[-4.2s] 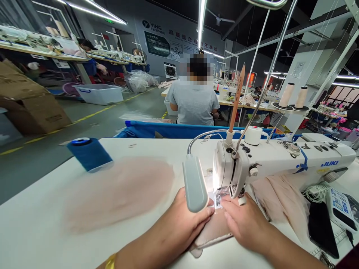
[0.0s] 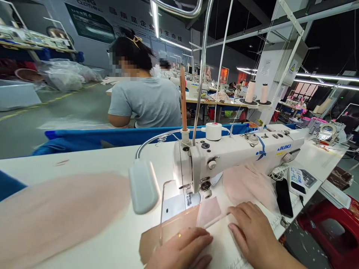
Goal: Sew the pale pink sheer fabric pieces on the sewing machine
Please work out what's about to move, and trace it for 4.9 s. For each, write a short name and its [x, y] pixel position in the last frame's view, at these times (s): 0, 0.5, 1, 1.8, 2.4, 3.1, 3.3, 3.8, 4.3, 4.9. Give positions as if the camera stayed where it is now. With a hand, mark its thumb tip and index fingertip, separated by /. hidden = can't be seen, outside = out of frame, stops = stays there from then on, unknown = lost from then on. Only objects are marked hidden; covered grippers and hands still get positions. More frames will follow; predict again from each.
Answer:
pale pink sheer fabric piece: [216, 230] [220, 232] [174, 245] [190, 246] [192, 245] [191, 247] [192, 248] stops
right hand: [234, 223]/[227, 214] [227, 227]/[221, 222] [203, 250]/[192, 246] [191, 223]/[192, 225] [192, 224]/[194, 225] [192, 222]/[193, 226] [193, 223]/[194, 228] [193, 224]/[194, 230] [191, 223]/[193, 225] [192, 226]/[193, 230]

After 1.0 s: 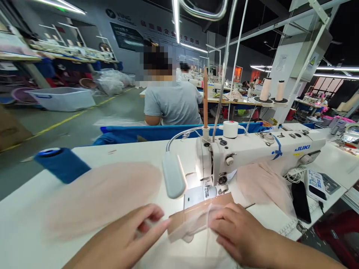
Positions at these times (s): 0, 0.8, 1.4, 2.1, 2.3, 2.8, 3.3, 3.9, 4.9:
pale pink sheer fabric piece: [194, 230] [206, 233] [208, 232] [208, 233] [208, 234] [208, 236] [207, 235] [208, 236] [209, 238]
right hand: [219, 239]/[209, 234] [208, 213]/[209, 214] [209, 214]/[211, 215] [209, 212]/[210, 216] [210, 213]/[211, 217] [210, 214]/[211, 220] [209, 213]/[210, 215] [209, 215]/[210, 219] [210, 216]/[211, 220]

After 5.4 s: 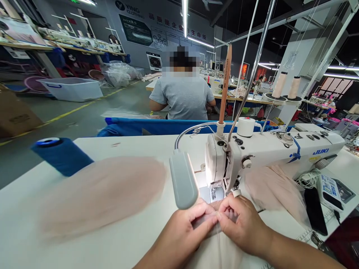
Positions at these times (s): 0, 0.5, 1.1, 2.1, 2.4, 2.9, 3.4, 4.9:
pale pink sheer fabric piece: [218, 243] [217, 244] [218, 242] [219, 230] [219, 229] [215, 223] [214, 204] [214, 217]
left hand: [217, 215]/[214, 231] [217, 216]/[214, 234] [208, 211]/[210, 221] [207, 215]/[214, 210] [207, 214]/[215, 208] [202, 235]/[206, 237] unknown
right hand: [221, 217]/[222, 221] [218, 220]/[220, 221] [219, 210]/[218, 214] [225, 204]/[216, 207] [225, 205]/[216, 205] [224, 233]/[222, 233] [224, 201]/[222, 210] [219, 221]/[219, 217]

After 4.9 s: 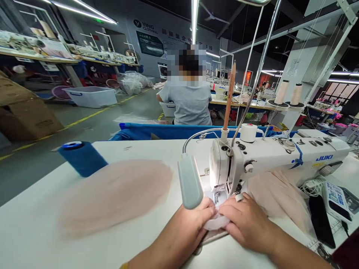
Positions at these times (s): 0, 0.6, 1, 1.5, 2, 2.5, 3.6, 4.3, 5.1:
pale pink sheer fabric piece: [217, 221] [215, 217] [219, 221] [219, 222] [218, 217] [217, 210] [220, 220] [219, 224] [219, 225]
left hand: [207, 216]/[212, 225] [212, 218]/[205, 234] [202, 229]/[213, 240] [210, 222]/[217, 229] [207, 216]/[216, 225] unknown
right hand: [222, 226]/[222, 222] [226, 215]/[228, 225] [228, 228]/[233, 235] [229, 222]/[224, 226] [228, 217]/[227, 223] [226, 212]/[220, 206] [239, 209]/[234, 215] [216, 242]/[227, 229] [218, 234]/[227, 228]

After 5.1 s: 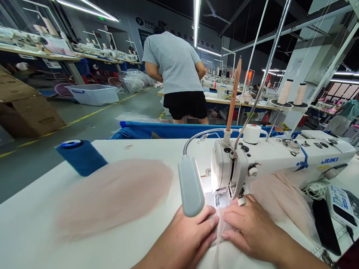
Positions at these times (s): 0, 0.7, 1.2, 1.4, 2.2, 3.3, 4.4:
pale pink sheer fabric piece: [220, 228] [221, 226] [219, 229] [218, 223] [220, 214] [219, 218] [218, 210]
left hand: [212, 226]/[215, 234] [211, 223]/[215, 230] [199, 235]/[221, 219] [205, 235]/[220, 218] [209, 211]/[215, 219] [210, 215]/[216, 227] unknown
right hand: [219, 237]/[228, 231] [222, 227]/[229, 226] [222, 244]/[221, 231] [228, 216]/[223, 222] [226, 213]/[223, 222] [226, 219]/[220, 220] [226, 216]/[224, 221]

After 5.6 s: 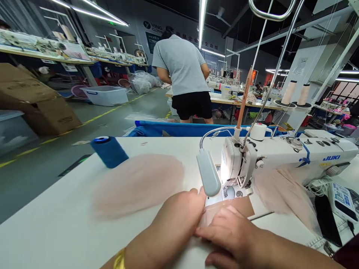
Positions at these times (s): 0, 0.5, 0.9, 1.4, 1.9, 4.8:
pale pink sheer fabric piece: [203, 218] [213, 223] [220, 224] [223, 226] [225, 228] [220, 218]
right hand: outside/[192, 237] [227, 226]/[225, 230] [224, 220]/[228, 217] [224, 213]/[225, 210] [230, 208]/[232, 215] [227, 215]/[225, 216]

